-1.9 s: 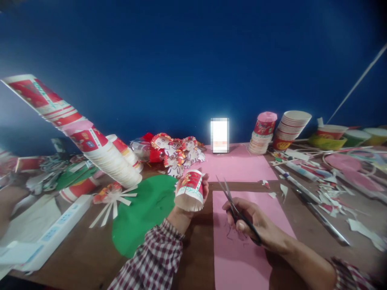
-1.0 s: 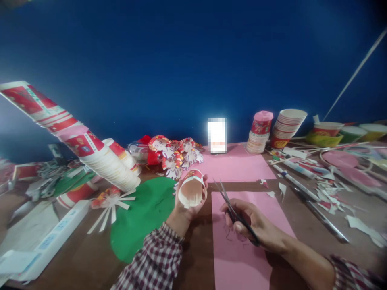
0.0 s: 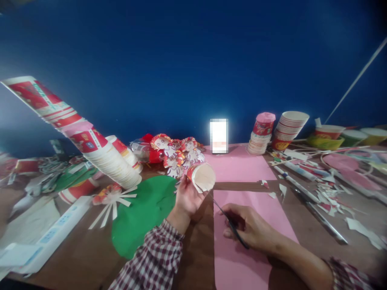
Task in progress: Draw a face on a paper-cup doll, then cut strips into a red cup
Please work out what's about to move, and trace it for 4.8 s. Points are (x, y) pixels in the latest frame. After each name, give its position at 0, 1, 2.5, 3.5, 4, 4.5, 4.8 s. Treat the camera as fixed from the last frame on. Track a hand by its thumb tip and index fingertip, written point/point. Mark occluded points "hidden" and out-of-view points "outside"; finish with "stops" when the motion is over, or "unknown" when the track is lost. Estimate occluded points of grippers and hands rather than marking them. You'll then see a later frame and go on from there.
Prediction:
red patterned paper cup with cut strips: (201, 177) (200, 181) (202, 184) (208, 187) stops
left hand: (189, 173)/(198, 169) (190, 173)/(195, 170) (189, 172)/(197, 171) (196, 175)/(205, 175) stops
right hand: (224, 234)/(222, 220) (228, 234)/(217, 208) (227, 230)/(222, 222) (226, 225)/(222, 220) stops

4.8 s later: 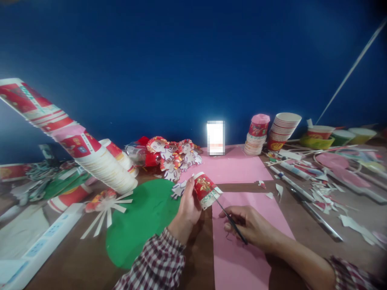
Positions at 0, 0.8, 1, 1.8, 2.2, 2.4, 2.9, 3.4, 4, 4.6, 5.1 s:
red patterned paper cup with cut strips: (206, 190) (209, 192) (210, 192) (211, 193) (212, 194) (212, 194) (214, 196) (214, 196) (211, 193) (196, 185) (204, 189)
left hand: (194, 178)/(201, 179) (197, 180)/(200, 180) (198, 180)/(201, 179) (197, 180)/(201, 180) (198, 180)/(202, 180) (198, 180)/(202, 180) (202, 182)/(205, 181) (203, 182)/(204, 182) (198, 180)/(200, 179) (183, 173)/(188, 171) (192, 176)/(197, 176)
right hand: (222, 228)/(222, 223) (222, 225)/(223, 223) (223, 224)/(222, 221) (222, 222)/(224, 222) (222, 220)/(226, 222) (222, 219)/(222, 219) (223, 220)/(228, 224) (221, 219)/(228, 224) (220, 224)/(222, 221) (222, 232)/(220, 226) (221, 230)/(221, 225)

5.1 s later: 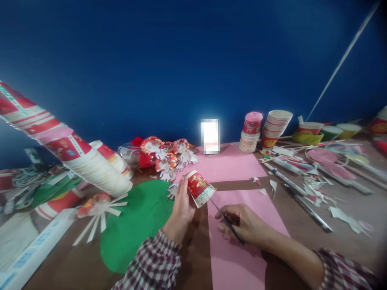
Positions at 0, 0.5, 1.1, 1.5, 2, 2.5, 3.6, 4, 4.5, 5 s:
red patterned paper cup with cut strips: (200, 188) (201, 189) (201, 189) (201, 189) (206, 192) (206, 192) (210, 196) stops
black-handled scissors: (226, 219) (226, 219) (226, 217) (225, 216) (226, 214) (226, 213) stops
left hand: (187, 176)/(193, 176) (188, 176)/(195, 177) (188, 176)/(193, 177) (188, 176)/(192, 176) (192, 180)/(195, 177) (193, 179)/(195, 177) (199, 182)/(200, 182) (201, 182)/(201, 185) stops

